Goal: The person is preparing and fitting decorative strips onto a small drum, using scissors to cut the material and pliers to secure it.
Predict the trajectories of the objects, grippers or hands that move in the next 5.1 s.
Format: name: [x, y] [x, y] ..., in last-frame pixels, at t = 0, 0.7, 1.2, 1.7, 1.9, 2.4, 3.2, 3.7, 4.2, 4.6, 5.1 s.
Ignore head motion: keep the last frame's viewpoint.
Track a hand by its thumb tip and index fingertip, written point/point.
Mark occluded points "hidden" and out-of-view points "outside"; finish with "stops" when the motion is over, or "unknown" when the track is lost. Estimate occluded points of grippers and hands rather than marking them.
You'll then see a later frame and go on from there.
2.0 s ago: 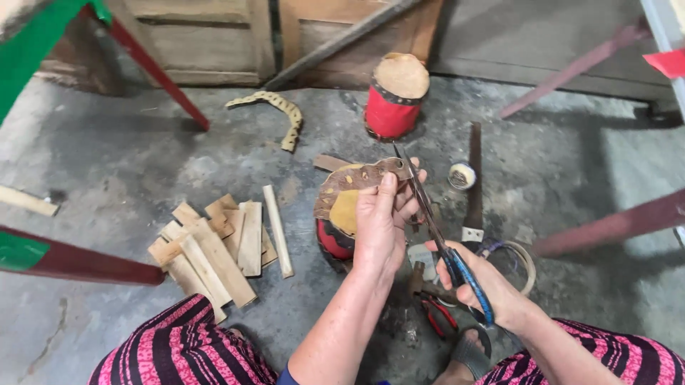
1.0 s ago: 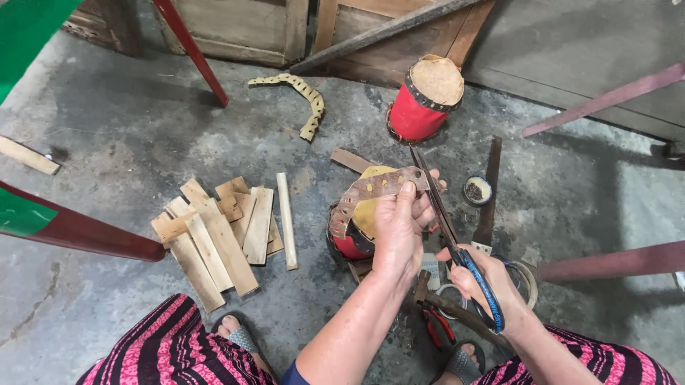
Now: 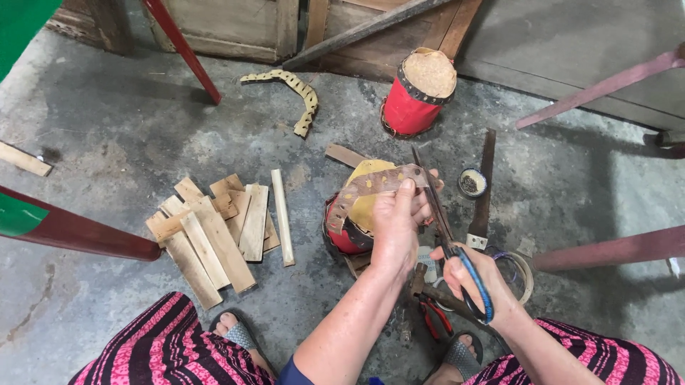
large black-handled scissors: [447, 241] [467, 245] [469, 245] [469, 244] [470, 246] [470, 241] [430, 265] [449, 273] stops
short perforated leather strip: [372, 183] [393, 190] [395, 191] [397, 195] [398, 195] [390, 192] [411, 200] [402, 204] [397, 201] [399, 173] [388, 159]
left hand: [409, 182]/[425, 176] [437, 194]/[443, 193] [435, 195]/[443, 194] [444, 195]/[449, 192] [446, 194]/[453, 192] [434, 199]/[435, 198] [462, 254]/[442, 253] [438, 262]/[417, 262] [429, 255]/[415, 252] [356, 178]/[364, 162] [362, 174]/[362, 147]
right hand: [452, 256]/[433, 259] [468, 255]/[442, 268] [467, 256]/[445, 271] [476, 253]/[442, 275] [476, 247]/[445, 283] [467, 246]/[439, 268] [417, 272]/[432, 274] [458, 213]/[446, 208] [432, 226]/[427, 220] [433, 190]/[427, 183] [421, 171]/[414, 164]

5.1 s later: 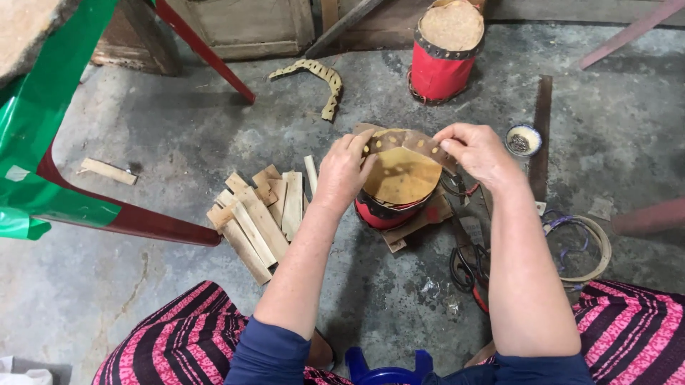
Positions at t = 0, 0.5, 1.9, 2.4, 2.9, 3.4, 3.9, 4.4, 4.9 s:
short perforated leather strip: [402, 139] [410, 142] [396, 150] [397, 160] [392, 151] [392, 143] stops
left hand: [375, 160]/[370, 131] [379, 163]/[372, 139] [367, 160]/[375, 159] [358, 163]/[368, 167] [362, 157]/[370, 158] [367, 156]/[371, 148] [366, 153]/[370, 143] [354, 159]/[358, 139] [361, 164]/[379, 148]
right hand: [445, 145]/[436, 139] [453, 149]/[445, 142] [416, 153]/[417, 148] [421, 156]/[418, 151] [416, 152]/[414, 147] [410, 144]/[409, 140] [413, 145]/[412, 142] [414, 145]/[415, 146] [415, 144]/[415, 135]

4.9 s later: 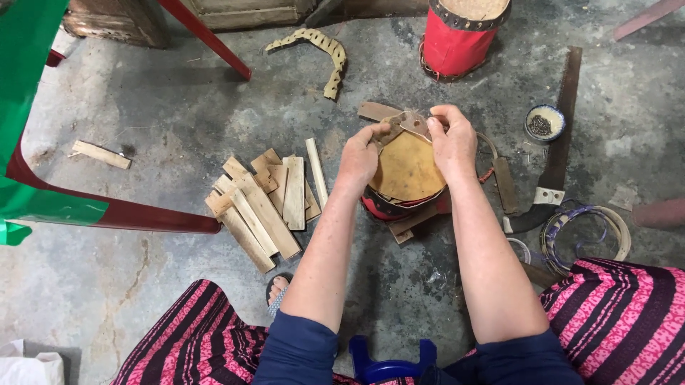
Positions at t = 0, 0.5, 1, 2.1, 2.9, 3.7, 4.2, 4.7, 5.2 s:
short perforated leather strip: [407, 121] [408, 121] [405, 121] [398, 122] [404, 124] [417, 113] [514, 158] [503, 207] [496, 202]
left hand: [371, 146]/[391, 128] [370, 147]/[385, 120] [370, 148]/[382, 121] [373, 149]/[398, 130] [365, 141]/[375, 114] [365, 147]/[353, 120] [436, 212]/[452, 189] [455, 244]/[466, 216] [481, 229]/[472, 222]
right hand: [430, 123]/[431, 113] [432, 131]/[428, 112] [427, 130]/[427, 114] [427, 136]/[410, 121] [447, 119]/[452, 98] [463, 126]/[467, 105] [591, 136]/[592, 105] [511, 229]/[541, 182] [481, 223]/[519, 181]

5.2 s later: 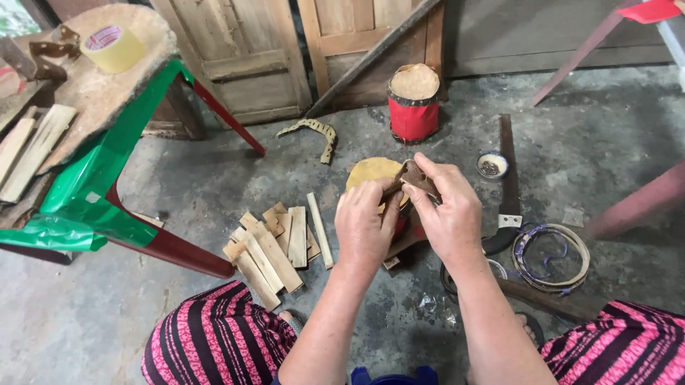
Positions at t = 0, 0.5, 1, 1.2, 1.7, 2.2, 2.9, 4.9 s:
short perforated leather strip: [408, 173] [379, 176] [373, 160] [372, 162] [369, 162] [371, 162] [373, 165] [362, 161]
left hand: [404, 193]/[397, 188] [371, 194]/[376, 182] [344, 177]/[347, 168] [347, 187]/[348, 176] [345, 179]/[346, 169] [345, 182]/[353, 165] [344, 184]/[352, 168] [330, 174]/[324, 168]
right hand: [402, 188]/[415, 157] [399, 187]/[389, 168] [405, 159]/[397, 150] [403, 164]/[397, 155] [396, 170]/[391, 163] [393, 171]/[389, 160] [397, 173]/[402, 162] unknown

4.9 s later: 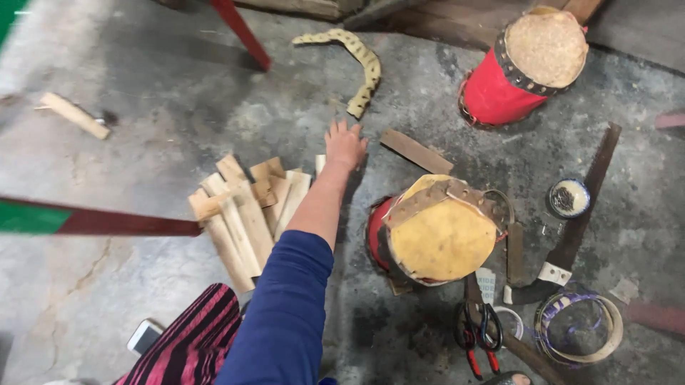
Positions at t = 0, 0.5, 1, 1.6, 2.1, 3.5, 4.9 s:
long curved perforated leather strip: [359, 49] [359, 49] [412, 9] outside [629, 341] [445, 246] [447, 248]
left hand: [367, 140]/[360, 127] [364, 132]/[353, 116] outside unknown

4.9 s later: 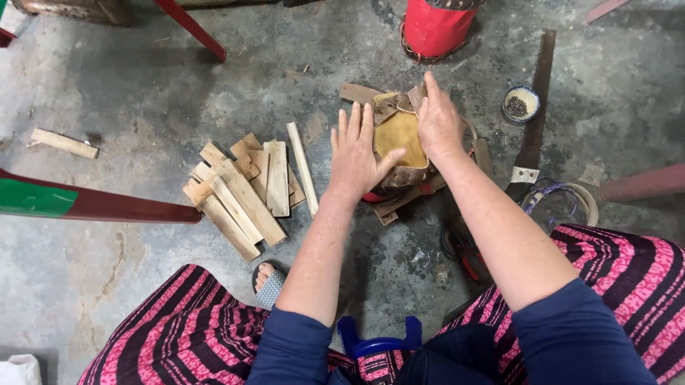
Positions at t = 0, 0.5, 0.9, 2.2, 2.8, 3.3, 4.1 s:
long curved perforated leather strip: [405, 176] [401, 176] [397, 177] [382, 185] [333, 177] [315, 296] [383, 199]
left hand: [407, 149]/[368, 106] [403, 164]/[360, 106] [401, 165]/[358, 106] [339, 140]/[318, 105] [356, 112]/[358, 95] [373, 217]/[361, 209] [372, 209]/[359, 211]
right hand: [428, 100]/[428, 72] [422, 100]/[425, 74] [424, 99]/[433, 69] [437, 133]/[442, 121] [412, 144]/[403, 137] [427, 173]/[422, 187] [391, 205]/[401, 225]

